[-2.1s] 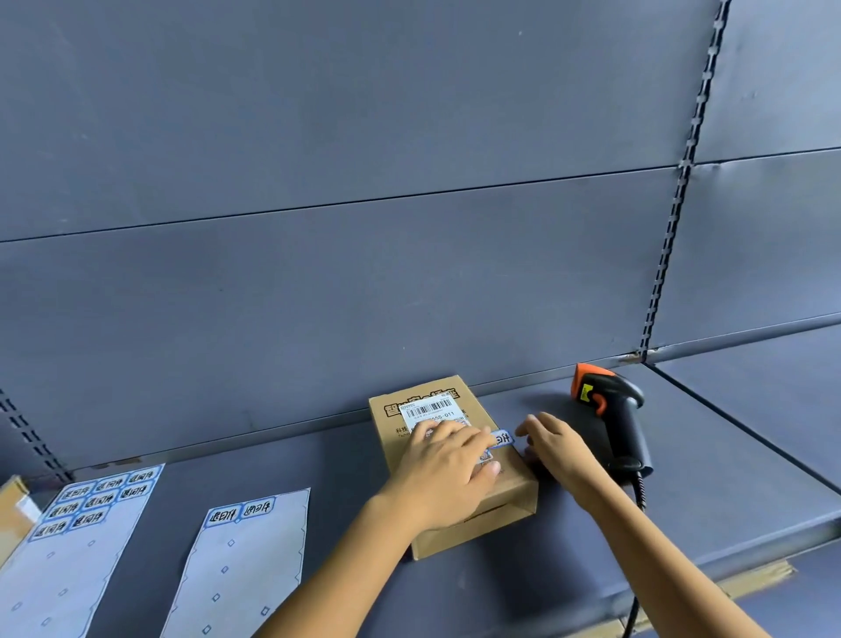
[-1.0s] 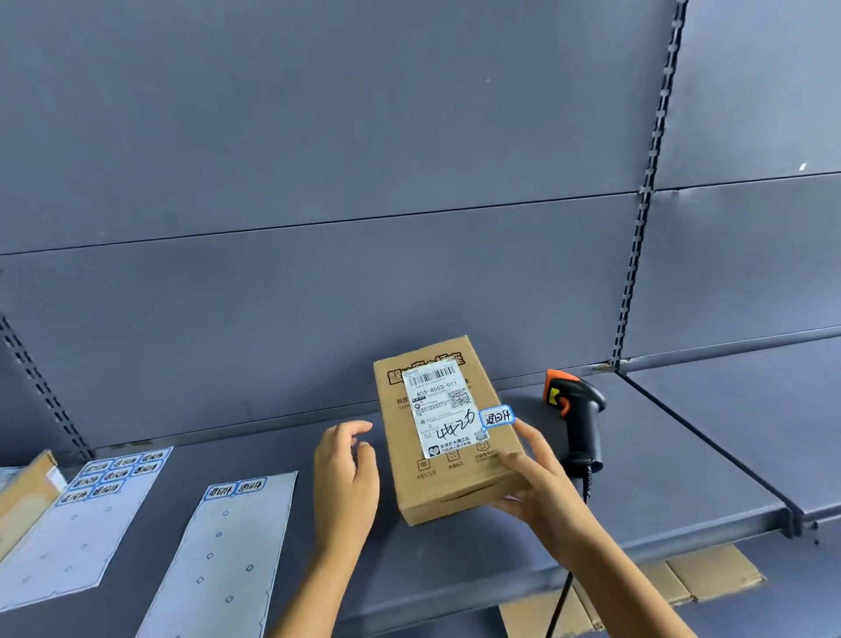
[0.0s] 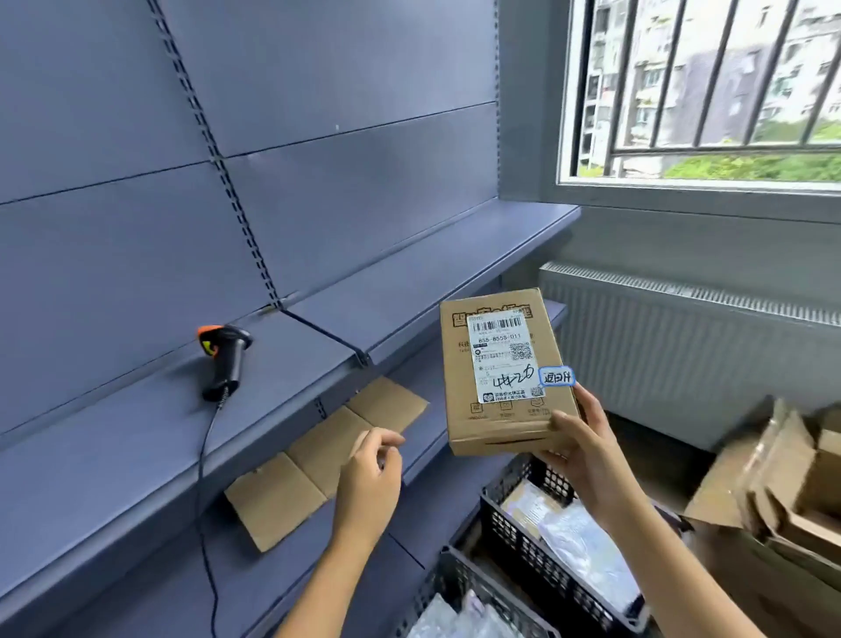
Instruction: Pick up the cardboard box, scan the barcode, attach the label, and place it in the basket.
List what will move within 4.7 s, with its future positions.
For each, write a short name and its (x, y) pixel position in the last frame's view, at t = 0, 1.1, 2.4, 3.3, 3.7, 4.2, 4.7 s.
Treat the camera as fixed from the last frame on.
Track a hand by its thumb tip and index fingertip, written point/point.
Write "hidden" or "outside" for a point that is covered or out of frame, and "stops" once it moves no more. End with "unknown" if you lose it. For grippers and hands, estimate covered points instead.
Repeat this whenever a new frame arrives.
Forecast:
brown cardboard box with shipping label and blue sticker: (506, 371) (818, 432) (560, 353) (556, 505) (550, 488) stops
left hand: (390, 447)/(406, 444) (732, 474)/(752, 471) (588, 369)/(543, 397) (572, 528)/(562, 528) (562, 508)/(554, 511) (562, 511)/(554, 518) (550, 512)/(549, 514)
right hand: (549, 416)/(553, 383) outside (618, 341)/(599, 331) (603, 497)/(604, 495) (598, 514)/(599, 513) (596, 502)/(596, 501) (576, 502)/(577, 499)

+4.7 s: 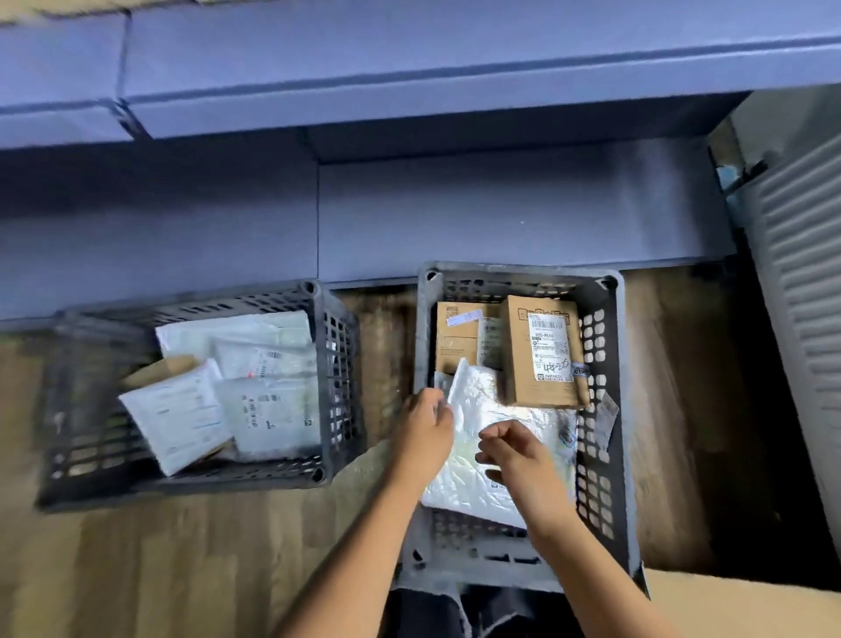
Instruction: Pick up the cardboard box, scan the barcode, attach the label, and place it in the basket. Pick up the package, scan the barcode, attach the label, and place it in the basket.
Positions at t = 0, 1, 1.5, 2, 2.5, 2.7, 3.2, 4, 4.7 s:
small white mailer package: (177, 416) (177, 416) (190, 412) (42, 419) hidden hidden hidden hidden hidden
left hand: (444, 399)/(447, 395) (76, 432)/(76, 425) (180, 411)/(174, 403) (12, 425)/(15, 411) unknown
right hand: (484, 440)/(485, 444) (153, 428)/(146, 419) (231, 448)/(233, 442) (98, 451)/(106, 438) unknown

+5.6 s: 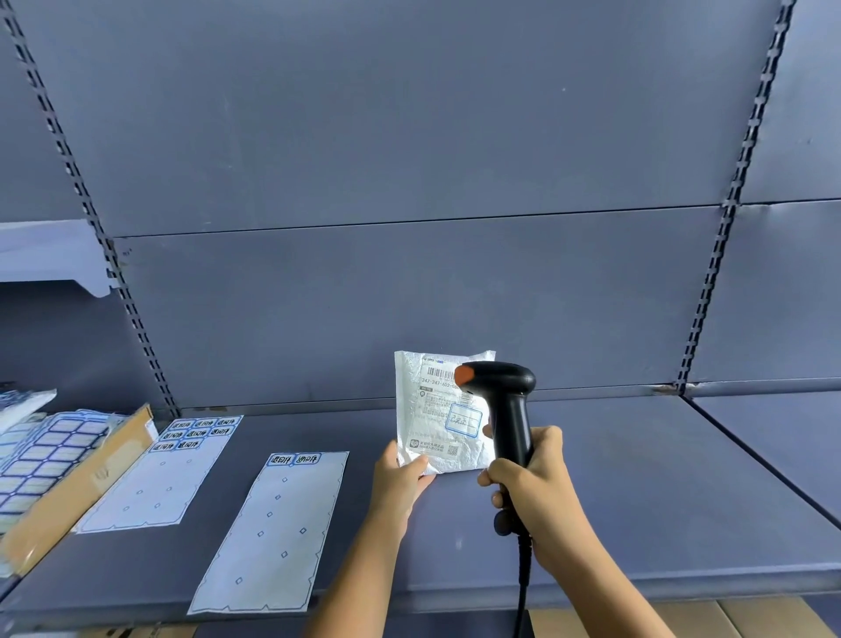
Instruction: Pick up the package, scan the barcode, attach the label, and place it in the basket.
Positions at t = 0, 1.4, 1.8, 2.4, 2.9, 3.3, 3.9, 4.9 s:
small white mailer package: (442, 412) (445, 413) (428, 449) (429, 461) stops
black and orange barcode scanner: (507, 428) (578, 431) (578, 449) stops
left hand: (426, 457)/(422, 439) (425, 461)/(426, 440) (388, 466)/(388, 488) (315, 465)/(311, 440) (318, 470)/(313, 464) (314, 466)/(309, 469) stops
right hand: (491, 472)/(504, 442) (534, 478)/(551, 442) (462, 449)/(470, 435) (339, 467)/(328, 449) (326, 475)/(325, 446) (325, 478)/(326, 462) (336, 479)/(331, 461) (336, 479)/(329, 453)

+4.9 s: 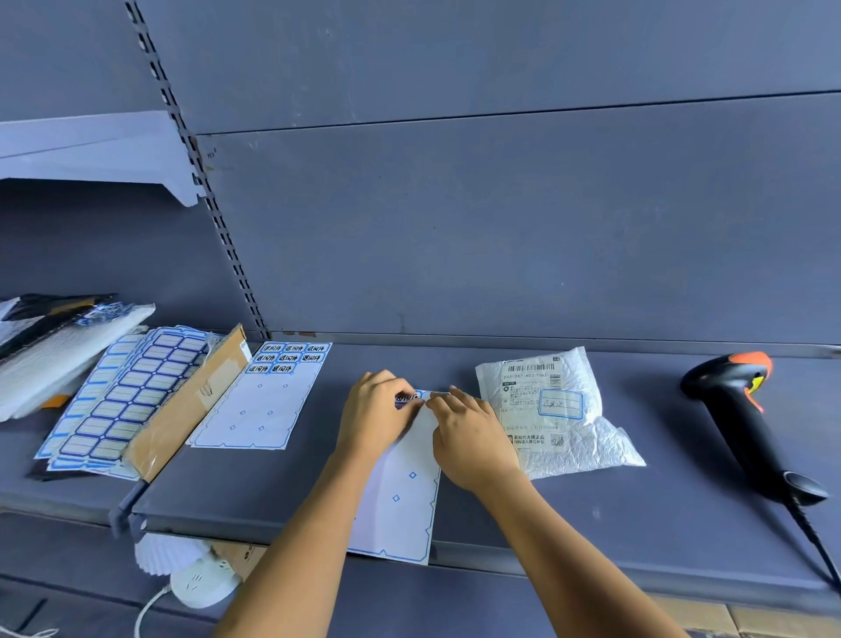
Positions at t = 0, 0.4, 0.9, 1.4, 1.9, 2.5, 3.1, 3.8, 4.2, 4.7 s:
small white mailer package: (551, 414) (551, 414) (551, 414) (551, 414) (551, 414) (551, 414) (551, 414) (562, 439) (566, 433) (753, 452)
small blue-bordered label sticker: (413, 396) (417, 394) (405, 383) (398, 379) (418, 370) (439, 378) (639, 366) (582, 383) (586, 381) outside
left hand: (414, 399)/(409, 400) (405, 392)/(402, 402) (397, 391)/(388, 398) (384, 372)/(384, 382) (410, 369)/(408, 375) (437, 377)/(428, 376) (464, 366)/(462, 361) (570, 399)/(569, 365) (539, 383)/(534, 354) (612, 432)/(609, 435)
right hand: (441, 421)/(429, 392) (442, 419)/(430, 394) (446, 420)/(429, 396) (444, 424)/(428, 395) (448, 383)/(452, 410) (449, 379)/(444, 391) (653, 372)/(654, 385) (590, 385)/(601, 405) (582, 418)/(600, 422) (808, 480)/(798, 465)

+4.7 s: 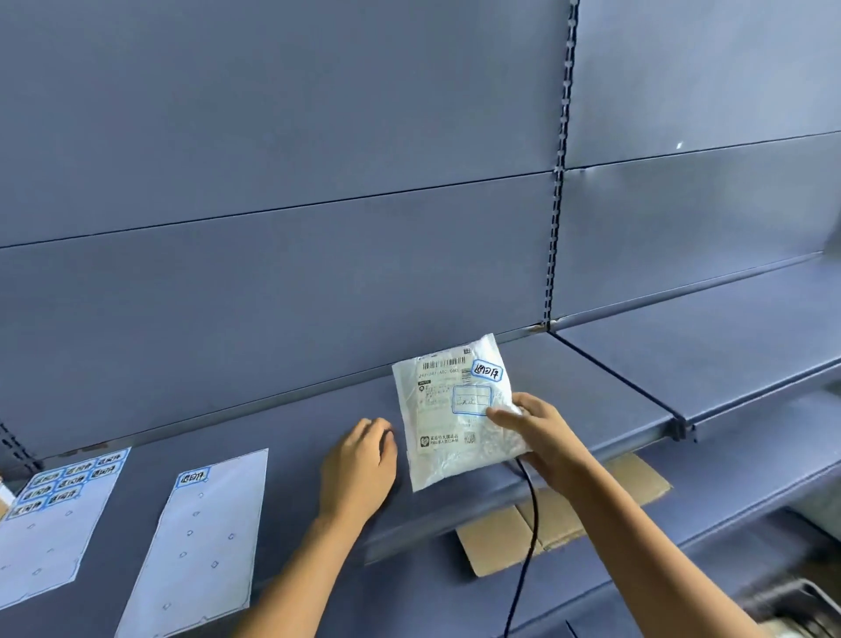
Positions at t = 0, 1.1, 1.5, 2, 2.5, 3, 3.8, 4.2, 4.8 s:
small white mailer package: (455, 410) hidden outside outside outside outside outside outside outside
small blue-bordered label sticker: (488, 371) hidden hidden outside outside outside outside outside outside
left hand: (384, 431)/(386, 435) outside outside outside outside outside outside outside outside

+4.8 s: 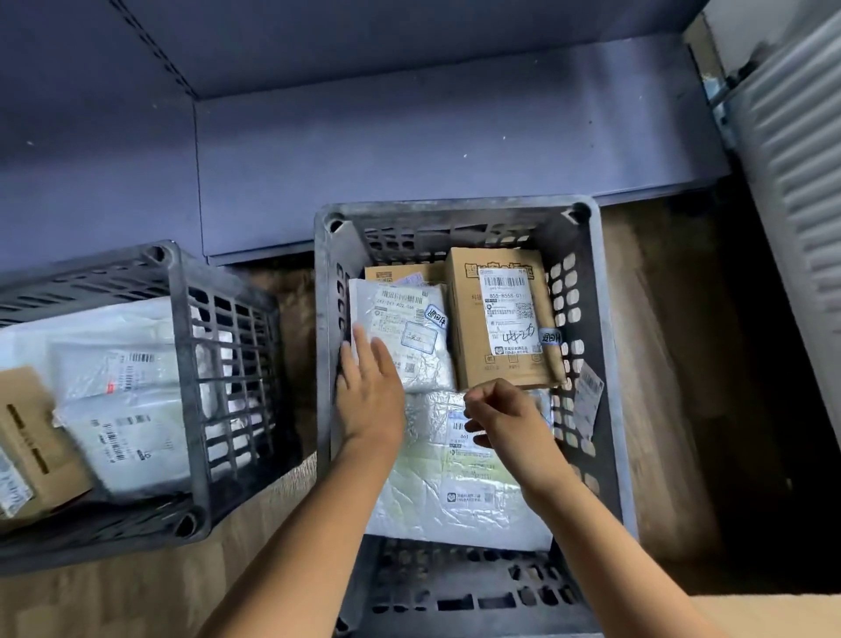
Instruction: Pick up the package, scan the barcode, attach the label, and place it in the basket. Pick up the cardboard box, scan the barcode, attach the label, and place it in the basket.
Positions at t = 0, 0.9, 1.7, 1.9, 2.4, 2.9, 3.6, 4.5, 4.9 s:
brown cardboard box with shipping label: (33, 447) (33, 447) (33, 447) (33, 447) (33, 447) (28, 449) outside (4, 507) (27, 452)
dark gray plastic basket: (125, 408) (125, 408) (125, 408) (125, 408) (127, 409) (173, 396) (156, 406) (190, 421) (197, 413)

